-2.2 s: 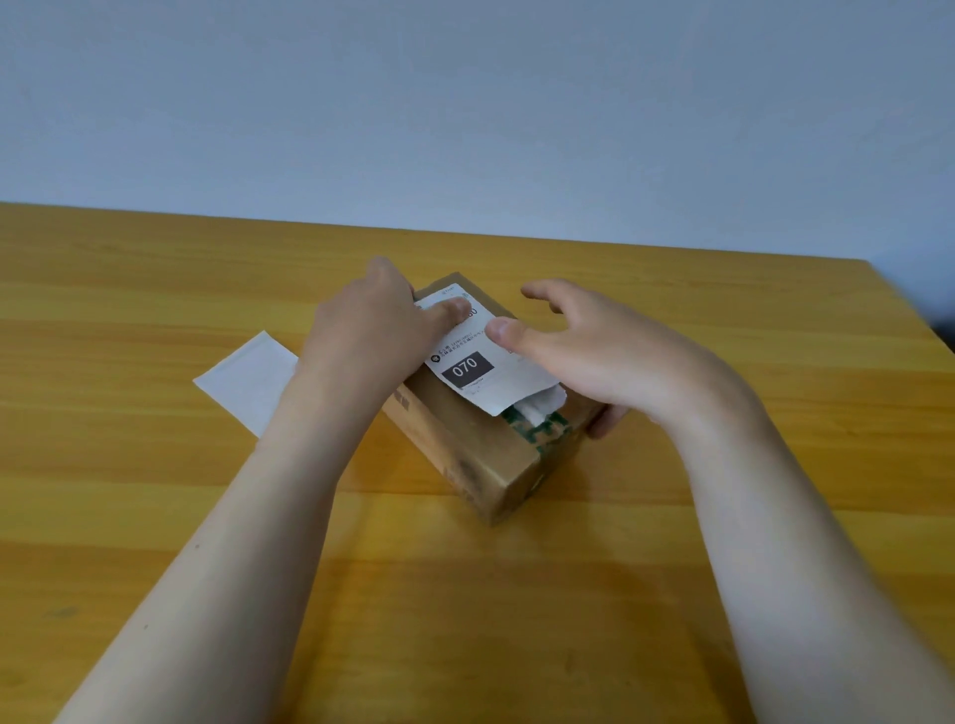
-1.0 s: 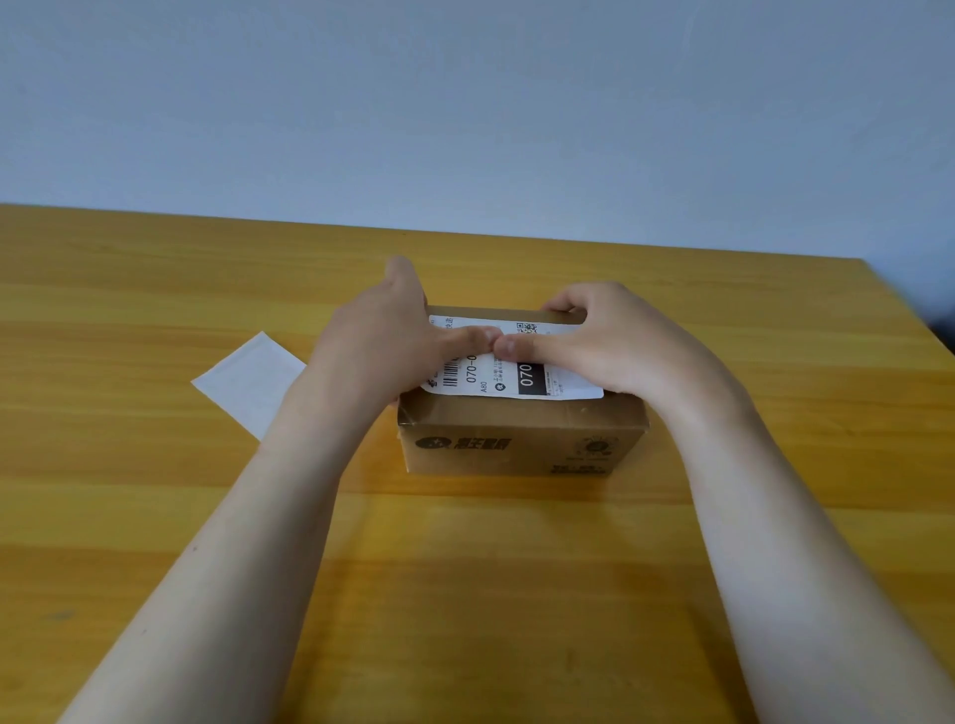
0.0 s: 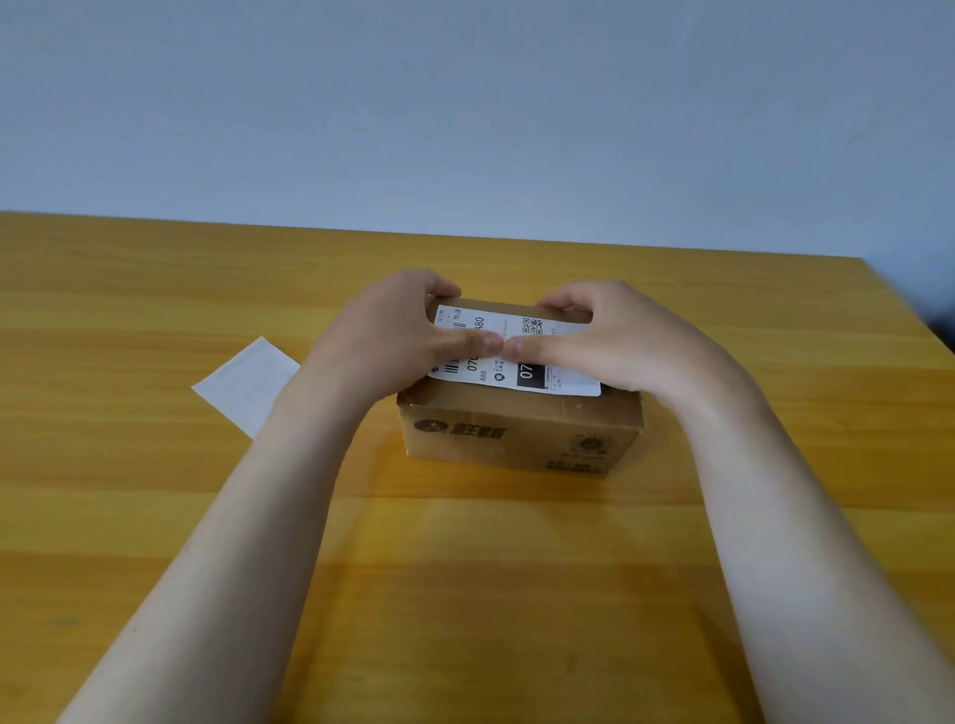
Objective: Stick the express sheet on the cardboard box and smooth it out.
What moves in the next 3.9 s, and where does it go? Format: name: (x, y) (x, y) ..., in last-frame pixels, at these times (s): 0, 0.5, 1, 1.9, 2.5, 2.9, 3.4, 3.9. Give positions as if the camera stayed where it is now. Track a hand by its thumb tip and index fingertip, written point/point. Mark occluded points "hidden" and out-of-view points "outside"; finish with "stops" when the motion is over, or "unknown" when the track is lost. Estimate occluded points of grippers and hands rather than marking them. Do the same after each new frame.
brown cardboard box with shipping label: (519, 384) (530, 405) (541, 376) (511, 388) (499, 378) (502, 380) (487, 395) (491, 407)
left hand: (500, 328)/(463, 287) (498, 327)/(457, 319) (459, 292)/(474, 280) (497, 322)/(455, 319) (459, 291)/(463, 288) (482, 304)/(472, 285) (496, 324)/(471, 340) (497, 336)/(450, 379)
right hand: (500, 339)/(535, 297) (497, 331)/(552, 341) (544, 293)/(548, 300) (494, 325)/(512, 293) (513, 300)/(513, 274) (493, 326)/(557, 256) (474, 358)/(512, 298) (477, 367)/(508, 282)

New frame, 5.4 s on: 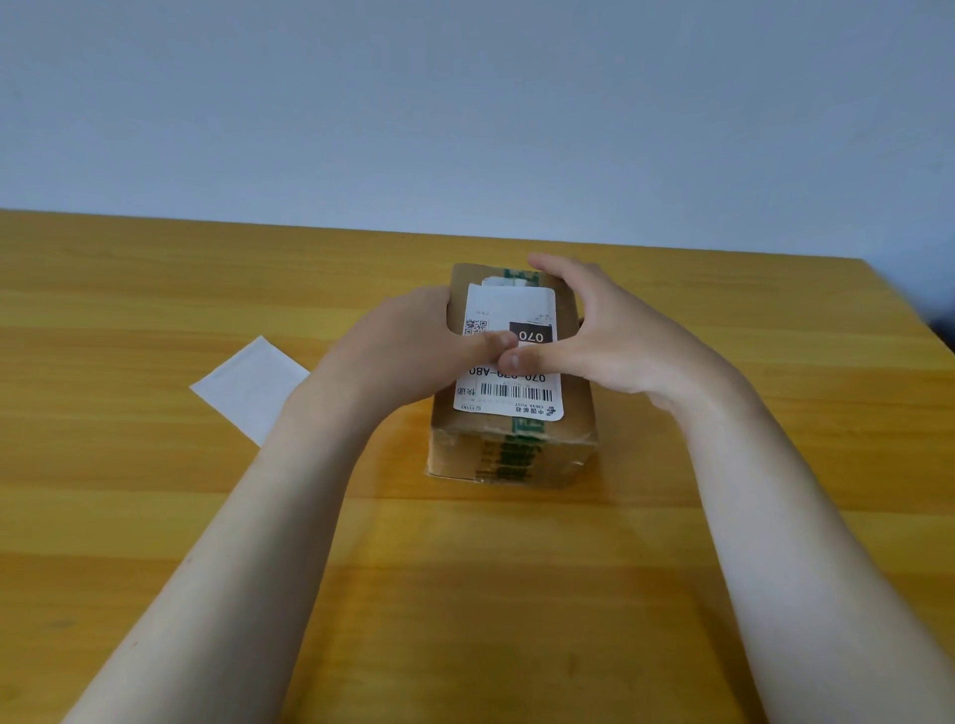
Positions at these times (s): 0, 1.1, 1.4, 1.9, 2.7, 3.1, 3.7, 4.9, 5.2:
brown cardboard box with shipping label: (512, 379) (525, 446) (558, 408) (522, 387) (523, 413) (535, 442) (516, 382) (513, 419) (518, 438)
left hand: (515, 331)/(492, 330) (500, 319)/(448, 379) (490, 295)/(465, 373) (513, 339)/(472, 368) (502, 325)/(436, 370) (490, 311)/(433, 371) (513, 308)/(457, 361) (507, 337)/(437, 311) (496, 328)/(428, 319)
right hand: (493, 362)/(525, 250) (489, 336)/(556, 327) (507, 281)/(540, 283) (488, 375)/(512, 253) (485, 352)/(530, 287) (489, 335)/(545, 318) (489, 361)/(515, 244) (480, 371)/(520, 303) (473, 358)/(526, 316)

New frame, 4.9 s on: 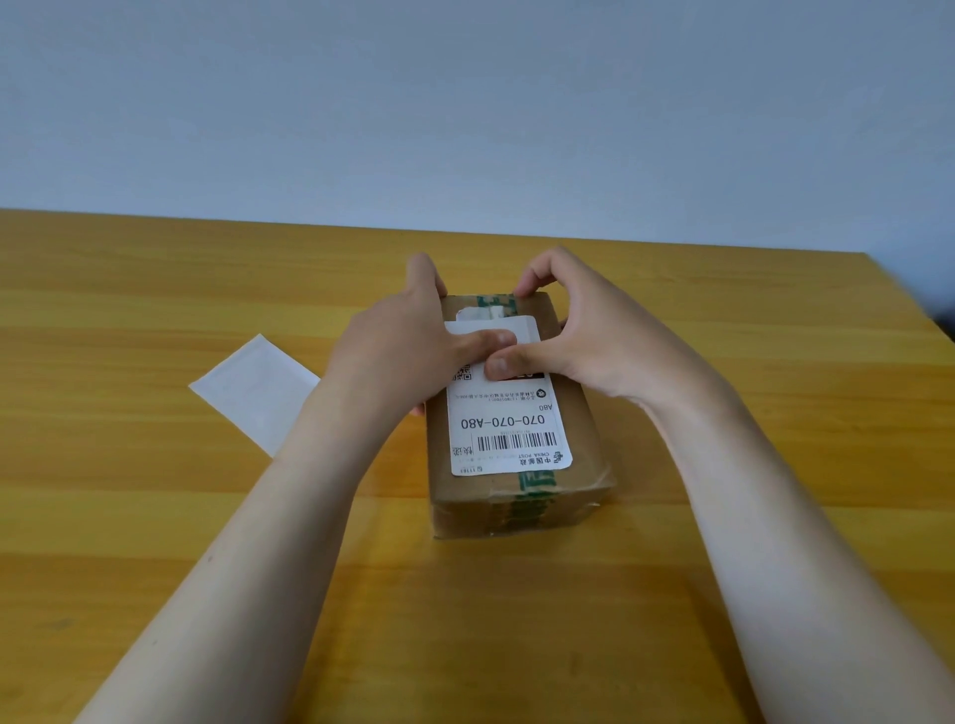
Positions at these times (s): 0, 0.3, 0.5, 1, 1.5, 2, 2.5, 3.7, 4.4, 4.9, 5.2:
brown cardboard box with shipping label: (513, 417) (519, 436) (522, 443) (516, 375) (514, 379) (514, 389) (516, 421) (487, 406) (495, 417) (500, 440) (497, 420)
left hand: (507, 334)/(437, 308) (497, 325)/(427, 316) (489, 314)/(430, 320) (503, 296)/(463, 239) (510, 335)/(457, 245) (507, 337)/(450, 274) (505, 341)/(446, 304) (494, 301)/(462, 273) (506, 353)/(461, 300) (485, 318)/(431, 324) (474, 297)/(459, 294)
right hand: (480, 368)/(521, 300) (473, 356)/(526, 312) (472, 340)/(527, 310) (493, 298)/(522, 241) (483, 366)/(504, 255) (477, 361)/(502, 263) (476, 370)/(528, 345) (453, 365)/(466, 348) (460, 389)/(484, 330) (468, 344)/(526, 361) (480, 328)/(502, 346)

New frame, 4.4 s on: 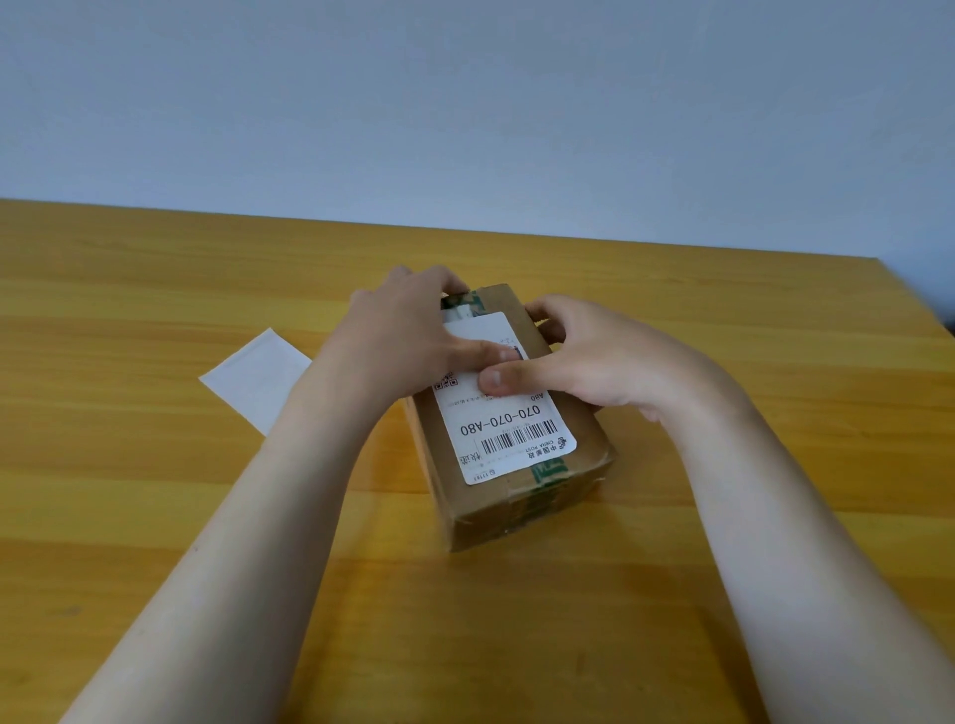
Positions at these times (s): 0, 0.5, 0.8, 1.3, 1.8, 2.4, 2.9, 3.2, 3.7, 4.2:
brown cardboard box with shipping label: (503, 415) (508, 437) (505, 418) (497, 410) (493, 410) (515, 385) (520, 402) (521, 403) (521, 432) (517, 434)
left hand: (516, 351)/(471, 297) (495, 316)/(441, 321) (484, 294)/(469, 291) (483, 297)/(486, 282) (466, 297)/(477, 287) (512, 309)/(473, 260) (526, 343)/(482, 264) (519, 325)/(477, 291) (501, 310)/(460, 311) (537, 392)/(483, 290)
right hand: (470, 385)/(494, 328) (479, 341)/(535, 360) (491, 325)/(511, 344) (423, 457)/(468, 262) (397, 460)/(443, 266) (492, 344)/(523, 244) (501, 374)/(506, 339) (494, 348)/(533, 346) (486, 334)/(553, 357) (500, 427)/(508, 379)

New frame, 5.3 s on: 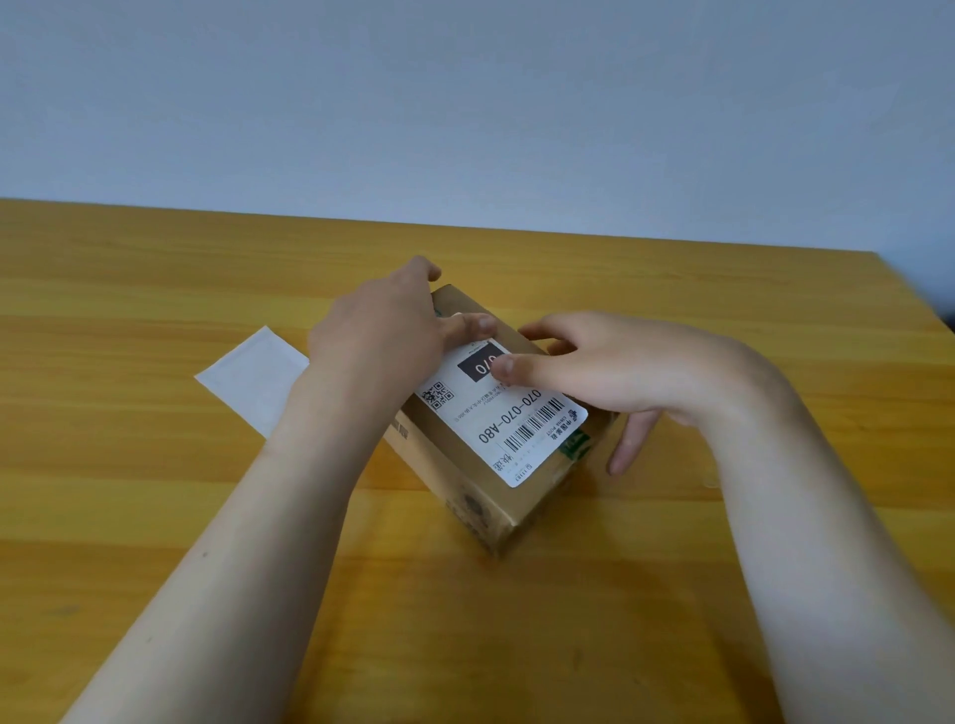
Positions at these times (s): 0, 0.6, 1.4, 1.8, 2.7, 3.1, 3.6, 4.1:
brown cardboard box with shipping label: (492, 413) (497, 372) (507, 401) (499, 372) (497, 428) (498, 431) (472, 401) (491, 414)
left hand: (494, 311)/(437, 266) (500, 323)/(439, 298) (494, 312)/(454, 328) (500, 308)/(475, 274) (502, 324)/(432, 340) (500, 320)/(450, 350) (448, 296)/(431, 294) (511, 341)/(450, 355)
right hand: (484, 363)/(512, 333) (490, 338)/(509, 273) (497, 316)/(527, 325) (500, 313)/(541, 250) (486, 342)/(511, 306) (492, 326)/(510, 303) (488, 334)/(519, 257) (488, 372)/(509, 298)

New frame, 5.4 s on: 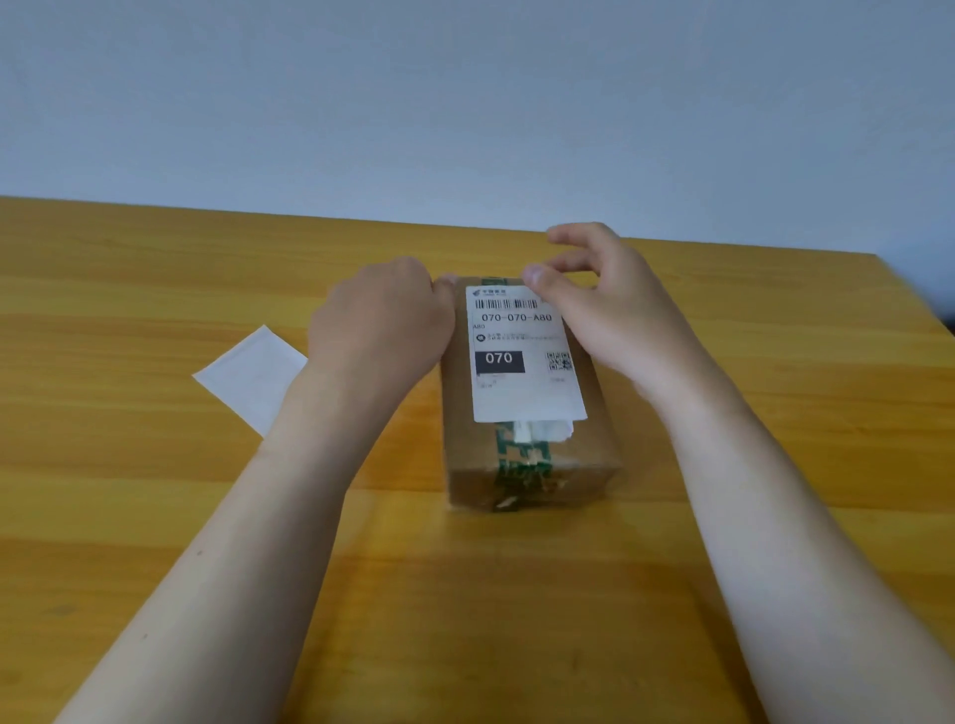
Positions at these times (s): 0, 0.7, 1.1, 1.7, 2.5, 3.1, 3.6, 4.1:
brown cardboard box with shipping label: (527, 394) (505, 391) (506, 426) (512, 453) (526, 396) (526, 417) (525, 429) (522, 391)
left hand: (447, 267)/(427, 319) (502, 329)/(452, 276) (488, 318)/(439, 304) (482, 298)/(449, 322) (519, 326)/(473, 259) (502, 308)/(474, 289) (494, 294)/(467, 311) (495, 275)/(473, 255)
right hand: (530, 259)/(542, 228) (488, 355)/(517, 270) (478, 342)/(524, 306) (495, 306)/(545, 329) (505, 354)/(515, 272) (500, 323)/(525, 293) (516, 294)/(541, 317) (517, 287)/(523, 269)

